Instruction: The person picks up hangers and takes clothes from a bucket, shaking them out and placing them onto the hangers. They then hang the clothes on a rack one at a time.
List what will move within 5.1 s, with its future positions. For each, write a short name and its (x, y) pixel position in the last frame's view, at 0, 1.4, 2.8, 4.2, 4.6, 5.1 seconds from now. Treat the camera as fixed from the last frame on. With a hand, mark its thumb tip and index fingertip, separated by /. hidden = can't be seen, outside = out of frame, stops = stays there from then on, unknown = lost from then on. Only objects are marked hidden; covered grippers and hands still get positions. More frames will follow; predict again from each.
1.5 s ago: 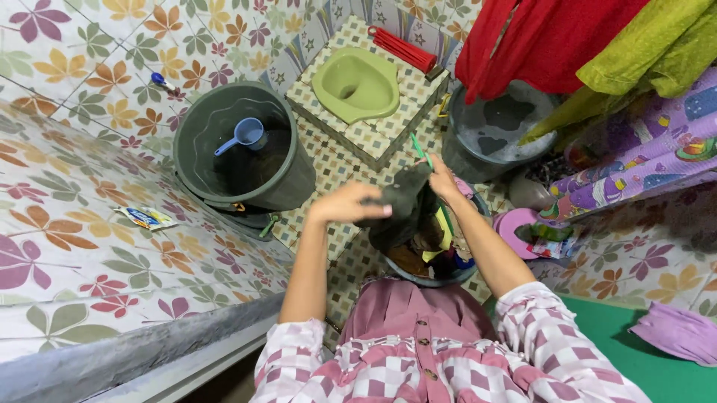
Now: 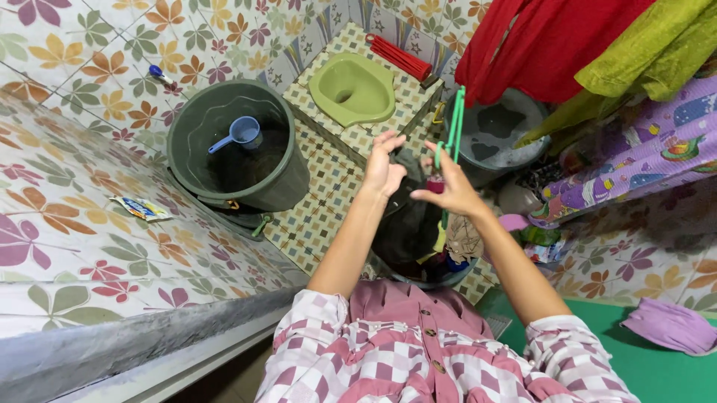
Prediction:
dark green button-up shirt: (403, 213) (414, 163) (415, 198) (397, 206) (401, 209) (396, 215)
green plastic hanger: (448, 157) (512, 113) (448, 142) (472, 193) (439, 187) (449, 182)
left hand: (399, 139)/(395, 130) (387, 136)/(386, 131) (386, 166)/(388, 151) (396, 140)/(404, 151) (413, 141)/(420, 151) (442, 185)/(432, 167)
right hand: (416, 194)/(427, 144) (497, 106)/(498, 113) (456, 146)/(472, 136) (497, 160)/(496, 181) (429, 170)/(435, 186) (489, 167)/(477, 181)

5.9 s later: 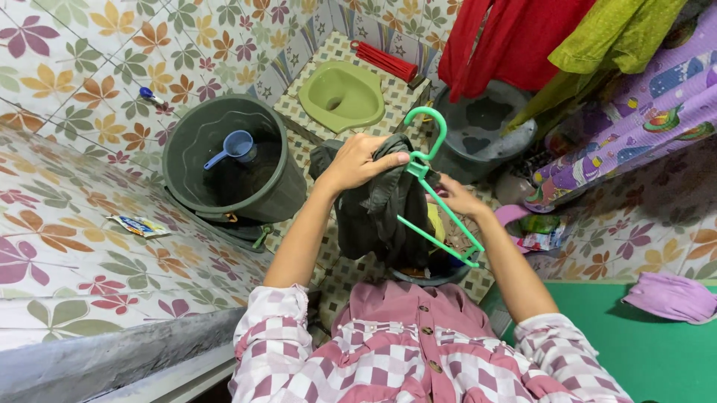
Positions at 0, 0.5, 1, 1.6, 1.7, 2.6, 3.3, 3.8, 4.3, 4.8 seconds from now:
dark green button-up shirt: (375, 207) (386, 182) (396, 178) (365, 191) (369, 188) (378, 181) (388, 172) (381, 176) (385, 189) (391, 192)
green plastic hanger: (418, 170) (376, 148) (362, 125) (372, 133) (373, 133) (383, 128) (428, 124) (422, 121) (390, 132) (408, 129)
left hand: (406, 158)/(399, 154) (364, 143)/(356, 126) (356, 127)/(339, 122) (361, 132)/(347, 125) (360, 132)/(349, 126) (353, 108)/(346, 107) (316, 130)/(319, 133) (308, 124)/(295, 116) (358, 129)/(361, 125) (377, 157)/(375, 114)
right hand: (428, 202)/(423, 183) (466, 135)/(463, 139) (468, 137)/(467, 142) (431, 176)/(423, 168) (434, 162)/(435, 145) (414, 148)/(418, 141) (454, 145)/(452, 139) (451, 143)/(450, 135) (425, 151)/(429, 143) (442, 146)/(445, 137)

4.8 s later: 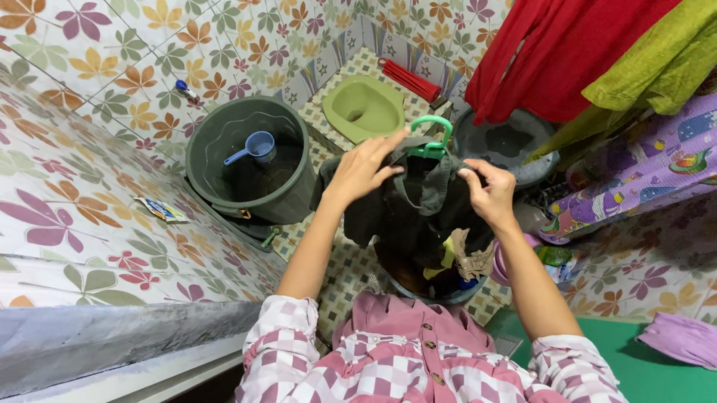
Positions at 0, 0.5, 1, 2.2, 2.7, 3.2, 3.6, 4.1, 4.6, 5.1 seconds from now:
dark green button-up shirt: (409, 207) (415, 186) (426, 157) (422, 162) (420, 164) (394, 215) (403, 226) (397, 214) (397, 221) (398, 222)
green plastic hanger: (432, 148) (444, 110) (445, 82) (440, 81) (422, 93) (389, 119) (408, 139) (384, 135) (399, 146) (406, 148)
left hand: (400, 172)/(404, 130) (417, 129)/(400, 128) (423, 105)/(394, 116) (419, 102)/(395, 119) (400, 112)/(375, 131) (412, 189)/(400, 156) (406, 187)/(398, 180) (388, 179)/(377, 183) (401, 190)/(398, 192) (404, 197)/(396, 195)
right hand: (464, 168)/(467, 160) (481, 139)/(494, 127) (448, 168)/(462, 172) (432, 190)/(427, 179) (405, 185)/(408, 183) (414, 181)/(416, 184) (415, 192)/(414, 180) (436, 200)/(434, 196) (412, 203)/(416, 195) (412, 198)/(414, 192)

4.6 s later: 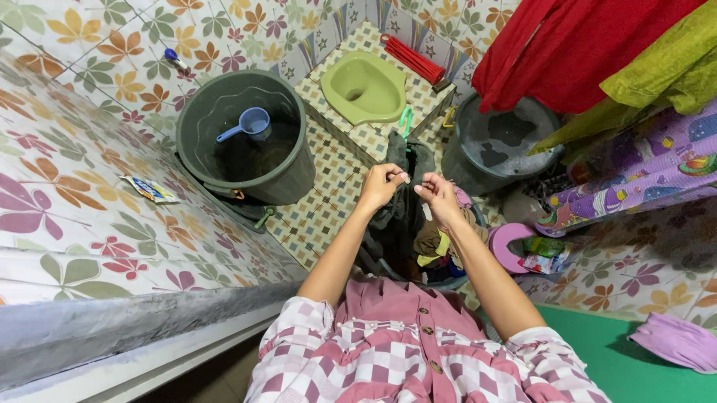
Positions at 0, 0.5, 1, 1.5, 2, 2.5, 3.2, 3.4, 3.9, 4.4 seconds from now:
dark green button-up shirt: (399, 207) (399, 208) (400, 219) (397, 212) (397, 215) (396, 217) (389, 219) (383, 218) (391, 183) (385, 165)
green plastic hanger: (406, 130) (412, 132) (408, 139) (409, 143) (421, 144) (436, 157) (425, 149) (424, 148) (427, 126) (433, 124)
left hand: (404, 175)/(401, 177) (407, 183)/(400, 181) (405, 186)/(395, 186) (399, 186)/(397, 185) (404, 196)/(409, 170) (399, 191)/(399, 185) (394, 188)/(395, 169) (391, 181)/(388, 170) (367, 161)/(359, 140) (368, 124)/(322, 66)
right hand: (415, 189)/(420, 182) (415, 185)/(418, 179) (406, 196)/(412, 186) (407, 191)/(410, 182) (409, 197)/(408, 186) (411, 194)/(411, 185) (405, 186)/(408, 186) (397, 178)/(404, 183) (423, 181)/(428, 175) (450, 147)/(448, 134)

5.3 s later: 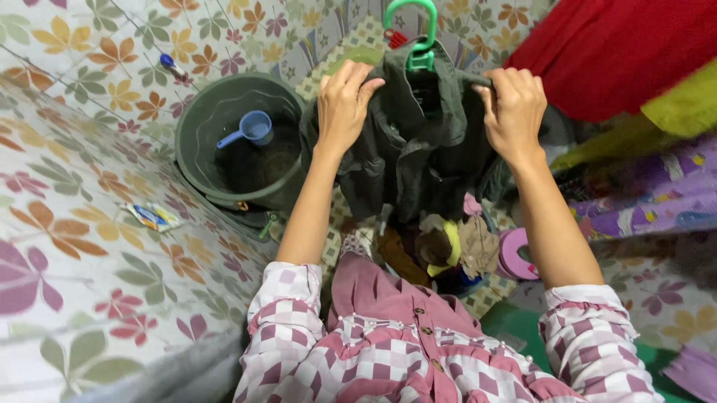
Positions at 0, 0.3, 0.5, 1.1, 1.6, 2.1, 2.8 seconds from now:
dark green button-up shirt: (409, 151) (387, 94) (374, 59) (359, 22) (371, 35) (363, 9) outside
green plastic hanger: (420, 58) (404, 20) outside outside outside outside outside
left hand: (380, 81)/(369, 71) (362, 46)/(351, 32) (321, 15)/(312, 4) outside outside outside outside
right hand: (478, 85)/(487, 82) (460, 48)/(462, 46) (449, 17)/(453, 12) outside outside outside outside

